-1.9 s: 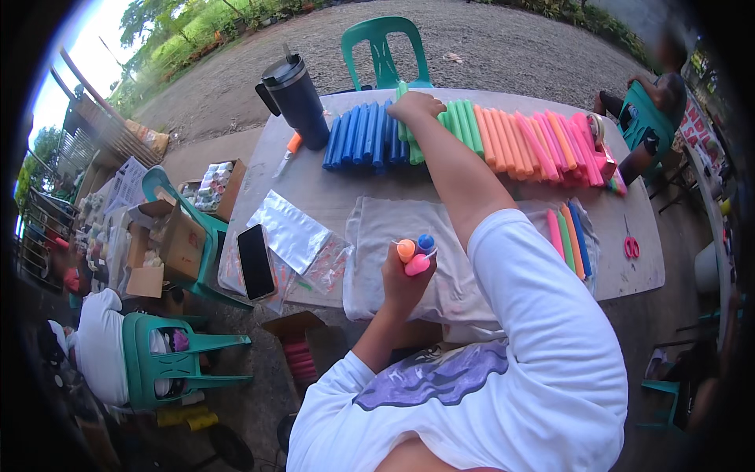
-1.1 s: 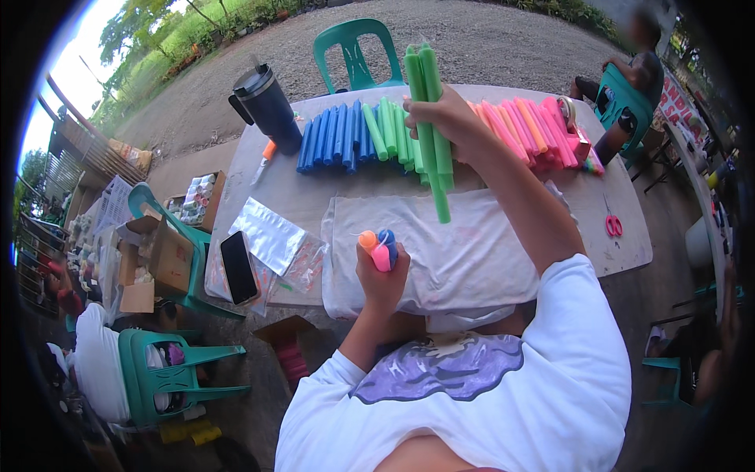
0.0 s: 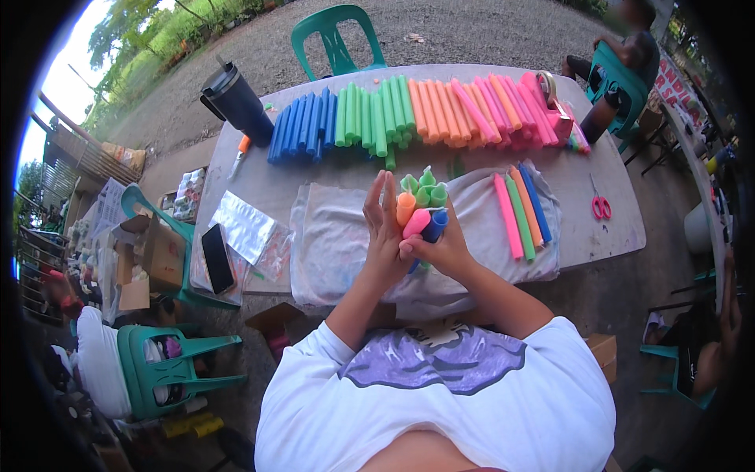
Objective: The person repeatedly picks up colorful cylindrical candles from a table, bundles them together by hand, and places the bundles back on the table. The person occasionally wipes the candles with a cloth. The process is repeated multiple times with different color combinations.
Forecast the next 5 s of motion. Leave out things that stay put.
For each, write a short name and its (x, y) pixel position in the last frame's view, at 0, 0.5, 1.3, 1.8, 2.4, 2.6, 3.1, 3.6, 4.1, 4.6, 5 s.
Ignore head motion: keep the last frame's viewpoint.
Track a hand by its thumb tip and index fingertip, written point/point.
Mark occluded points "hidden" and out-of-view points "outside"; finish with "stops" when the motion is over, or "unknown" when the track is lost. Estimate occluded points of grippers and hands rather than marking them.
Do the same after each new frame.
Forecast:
white cloth: (425, 262) (425, 262) (477, 222) (501, 225) (501, 225) (501, 225) (501, 225) (508, 219) (533, 208) (514, 220) (514, 220)
bundle of mixed-color candles: (419, 216) (465, 185) (537, 189) (385, 200) (368, 210) (391, 225) (391, 228) (382, 244) (384, 244) (372, 234) (366, 225)
bunch of green candles: (425, 191) hidden hidden (390, 183) (373, 203) (399, 222) (398, 226) (387, 243) (389, 242) (378, 233) (373, 224)
blue candle: (434, 228) (459, 221) (531, 219) (414, 252) (433, 321) (437, 303) (445, 266) (451, 234) (524, 208) (477, 218) (392, 221)
set of pink, orange and blue candles: (524, 210) (524, 210) (511, 222) (526, 208) (526, 208) (526, 208) (526, 208) (526, 208) (548, 194) (535, 201) (535, 201)
green candle: (520, 216) (520, 216) (521, 225) (533, 229) stops
left hand: (423, 229)/(392, 177) (419, 195)/(420, 172) (492, 227)/(491, 197) (382, 193)/(387, 175) (369, 201)/(381, 194) (370, 198)/(372, 196) (367, 198)/(372, 192) (351, 216)/(365, 201) (356, 215)/(370, 201) (355, 200)/(357, 192) (371, 199)/(355, 186)
right hand: (402, 244)/(418, 188) (481, 153)/(467, 157) (568, 162)/(548, 159) (376, 227)/(395, 183) (385, 225)/(388, 190) (447, 323)/(438, 324) (453, 325)/(450, 314) (467, 231)/(459, 209) (517, 205)/(513, 193) (461, 224)/(456, 199) (404, 263)/(387, 193)

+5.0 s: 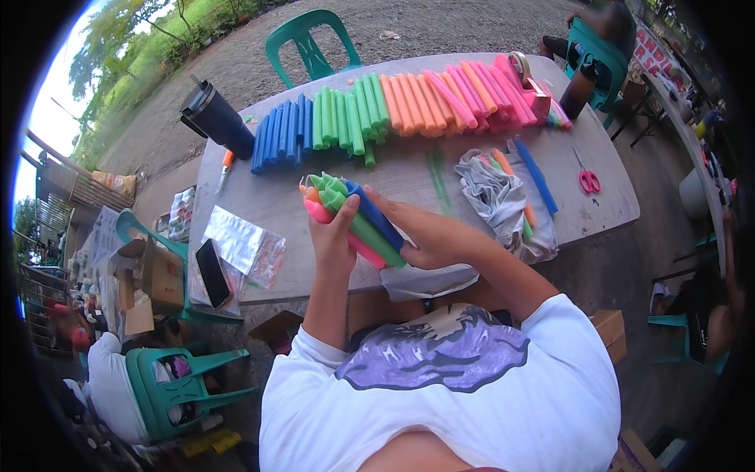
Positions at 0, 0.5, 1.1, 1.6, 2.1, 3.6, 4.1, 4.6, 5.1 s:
bundle of mixed-color candles: (350, 222) (371, 208) (381, 216) (388, 219) (390, 221) (372, 220) (343, 217) (339, 226) (340, 224)
bunch of green candles: (357, 221) (376, 203) (387, 212) (393, 215) (395, 216) (374, 202) (346, 176) (350, 207) (354, 188)
blue candle: (375, 216) (397, 203) (408, 207) (415, 210) (414, 212) (390, 224) (353, 218) (352, 234) (347, 222)
left hand: (352, 196)/(337, 185) (402, 219)/(370, 188) (413, 234)/(369, 207) (408, 235)/(375, 210) (422, 242)/(370, 212) (395, 238)/(367, 197) (330, 201)/(346, 182) (311, 208)/(324, 186) (311, 210)/(331, 186)
right hand: (392, 256)/(368, 189) (369, 259)/(388, 189) (375, 258)/(389, 203) (379, 261)/(394, 203) (380, 264)/(392, 206) (391, 210)/(375, 196) (345, 206)/(354, 179) (345, 225)/(351, 206) (343, 196)/(344, 195)

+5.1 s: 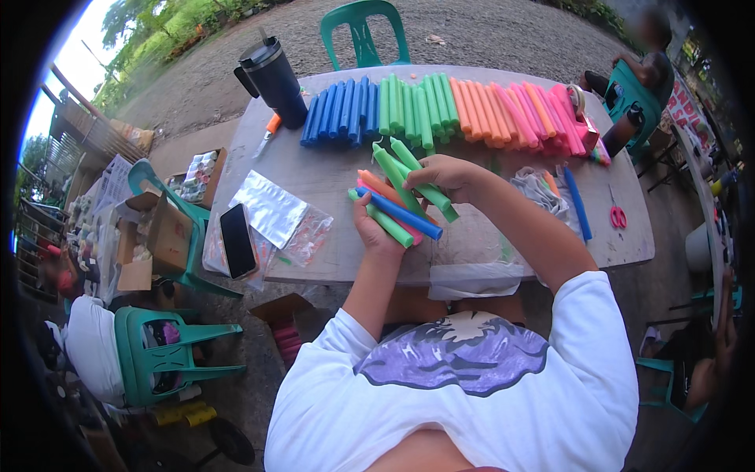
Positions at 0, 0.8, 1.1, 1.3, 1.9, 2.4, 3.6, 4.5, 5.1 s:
white cloth: (543, 198) (543, 198) (543, 198) (543, 198) (550, 233) (564, 238) (414, 206) (283, 194) (277, 205)
bundle of mixed-color candles: (392, 214) (393, 215) (390, 218) (427, 215) (495, 259) (504, 242) (340, 236) (254, 211) (476, 213)
bunch of green candles: (413, 181) (421, 111) (419, 105) stops
blue candle: (400, 214) (401, 216) (397, 220) (433, 222) (504, 270) (511, 252) (345, 243) (263, 210) (488, 217)
set of pink, orange and blue candles: (566, 198) (566, 198) (566, 198) (571, 204) (547, 197) (560, 204) (551, 180) (553, 183) (563, 189)
green candle: (567, 241) (567, 241) (567, 241) (567, 241) (554, 227) (545, 218) (487, 225) (533, 185) (550, 194)
left hand: (366, 194)/(387, 174) (380, 193)/(384, 184) (381, 199)/(382, 183) (434, 207)/(430, 172) (518, 258)/(504, 243) (516, 232)/(516, 225) (325, 217)/(324, 183) (252, 192)/(246, 191) (504, 236)/(474, 193)
right hand: (403, 186)/(400, 185) (406, 90)/(413, 88) (517, 97)/(516, 87) (565, 194)/(572, 178) (521, 214)/(538, 180) (534, 193)/(536, 171) (526, 199)/(538, 178) (532, 200)/(547, 175) (475, 262)/(495, 205)

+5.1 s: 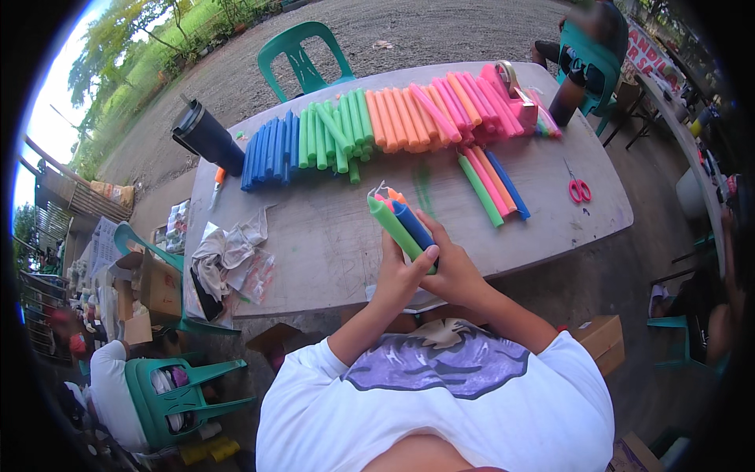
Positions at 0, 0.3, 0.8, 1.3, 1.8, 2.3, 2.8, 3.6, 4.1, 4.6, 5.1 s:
bundle of mixed-color candles: (403, 227) (465, 191) (458, 187) (495, 183) (497, 174) (496, 184) (495, 174) (494, 186) stops
blue candle: (415, 229) (464, 188) (449, 175) (490, 174) (492, 167) (490, 180) (486, 161) hidden hidden hidden hidden
set of pink, orange and blue candles: (494, 181) (497, 181) (494, 174) (527, 173) (531, 169) (530, 170) (538, 177) stops
green candle: (480, 190) (478, 179) (478, 175) (515, 173) (519, 168) (515, 166) (523, 182) stops
bundle of pink and orange candles: hidden hidden hidden hidden hidden (436, 112) (436, 112) (440, 113) (437, 133) (334, 223) (334, 229)
left hand: (431, 247)/(398, 207) (465, 249)/(442, 194) (485, 247)/(474, 190) (511, 241)/(511, 194) (512, 234)/(511, 183) (271, 248)/(250, 236) (271, 256)/(258, 244) (272, 256)/(263, 246) (340, 237)/(320, 207) (357, 217)/(345, 208) (356, 227)/(346, 219)
right hand: (410, 276)/(424, 214) (464, 223)/(479, 186) (485, 197)/(486, 172) (518, 195)/(522, 174) (511, 208)/(520, 182) (503, 220)/(508, 190) (486, 197)/(479, 176) (473, 133)/(471, 121) (449, 175)/(462, 164) (448, 142)/(434, 111) (468, 138)/(460, 114)

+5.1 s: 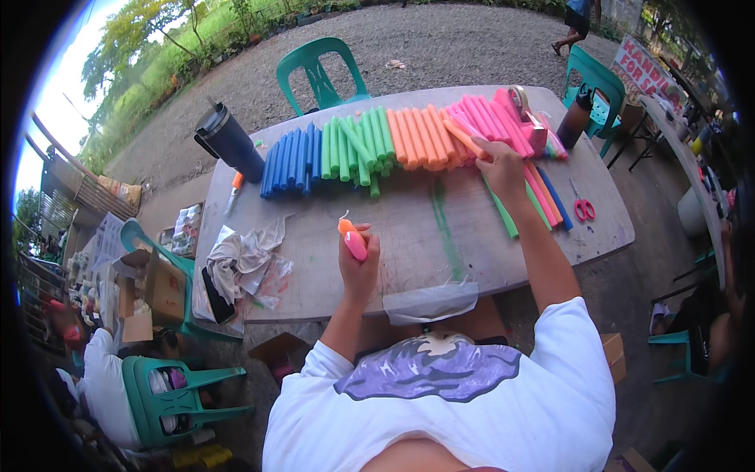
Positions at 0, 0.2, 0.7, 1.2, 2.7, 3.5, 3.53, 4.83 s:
bundle of pink and orange candles: (353, 240) (352, 235) (383, 226) (377, 234) (395, 247) (400, 256) (400, 252) (384, 239)
left hand: (374, 239)/(364, 230) (376, 235)/(367, 227) (389, 221)/(386, 210) (404, 247)/(381, 225) (419, 270)/(384, 238) (400, 267)/(388, 242) (401, 263)/(388, 240) (360, 244)/(370, 221)
right hand: (482, 159)/(475, 136) (500, 149)/(498, 135) (423, 263)/(408, 238) (482, 143)/(493, 133) (411, 266)/(395, 229) (400, 275)/(406, 226) (399, 271)/(407, 228) (398, 279)/(406, 255)

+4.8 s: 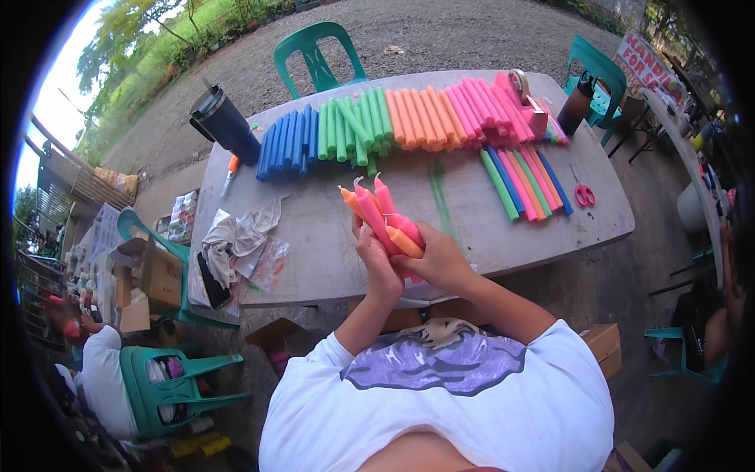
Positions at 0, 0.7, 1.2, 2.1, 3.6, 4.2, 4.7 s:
bundle of pink and orange candles: (382, 219) (458, 163) (451, 114) (313, 229) (313, 247) (340, 239) (305, 241)
pair of green candles: hidden hidden hidden (360, 125) (369, 198) (370, 215) (356, 203)
left hand: (358, 224)/(368, 201) (446, 143)/(432, 127) (459, 107)/(432, 84) (335, 238)/(315, 216) (334, 246)/(325, 235) (356, 238)/(355, 232) (330, 237)/(324, 230)
right hand: (396, 260)/(404, 237) (456, 163)/(456, 156) (464, 111)/(478, 105) (322, 165)/(328, 123) (378, 233)/(365, 206) (369, 231)/(378, 193) (375, 232)/(375, 196)

